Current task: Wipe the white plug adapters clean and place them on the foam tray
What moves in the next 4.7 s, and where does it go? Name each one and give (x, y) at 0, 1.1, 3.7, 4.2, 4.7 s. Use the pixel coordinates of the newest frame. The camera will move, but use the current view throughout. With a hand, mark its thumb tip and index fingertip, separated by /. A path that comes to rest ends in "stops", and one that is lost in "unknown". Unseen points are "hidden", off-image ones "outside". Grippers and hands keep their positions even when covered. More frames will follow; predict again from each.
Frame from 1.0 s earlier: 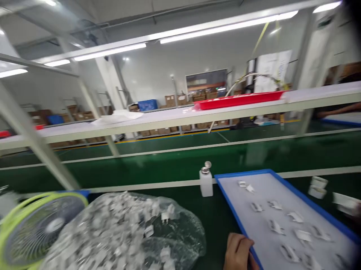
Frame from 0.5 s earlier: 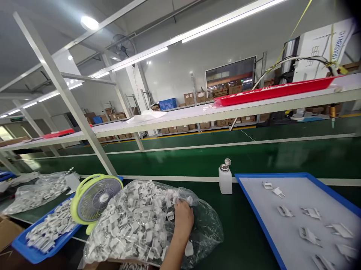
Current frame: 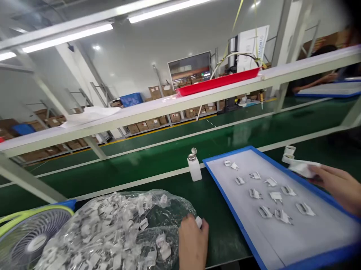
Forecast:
white plug adapter: (199, 222) hidden hidden hidden (190, 211)
folded white wiping cloth: (303, 168) (216, 240) hidden hidden (209, 228)
left hand: (198, 219)/(196, 223) (200, 239)/(210, 229) unknown
right hand: (307, 164)/(300, 166) (223, 257)/(212, 253) unknown

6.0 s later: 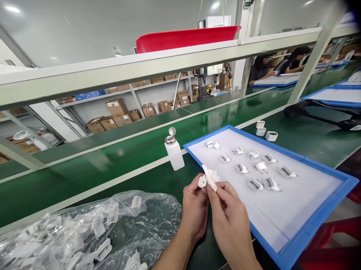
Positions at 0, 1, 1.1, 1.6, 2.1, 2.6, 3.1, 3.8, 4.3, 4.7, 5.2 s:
white plug adapter: (202, 181) (210, 185) (209, 191) (204, 222) stops
folded white wiping cloth: (210, 177) (233, 186) (234, 185) (236, 195) (246, 204) (245, 204) (247, 214) (242, 215) (240, 215) (239, 207) (234, 202)
white dispenser bottle with metal cap: (175, 153) (175, 153) (175, 153) (175, 153) (179, 157) (214, 189) (218, 193) (208, 191) (207, 191) (215, 187) (178, 155)
left hand: (211, 181)/(210, 186) (203, 174)/(213, 191) (205, 181)/(210, 203) (192, 186)/(187, 193) (185, 153)/(180, 149) (199, 203)/(202, 187) (192, 202)/(201, 191) (190, 199)/(199, 185) (188, 198)/(197, 187) (196, 199)/(203, 186) (180, 151)/(176, 149)
right hand: (207, 192)/(199, 197) (234, 187)/(234, 200) (236, 188)/(238, 202) (240, 197)/(241, 207) (258, 203)/(248, 195) (251, 202)/(250, 201) (252, 200)/(250, 203) (245, 199)/(244, 203) (243, 200)/(240, 202) (245, 198)/(239, 194) (242, 197)/(233, 190)

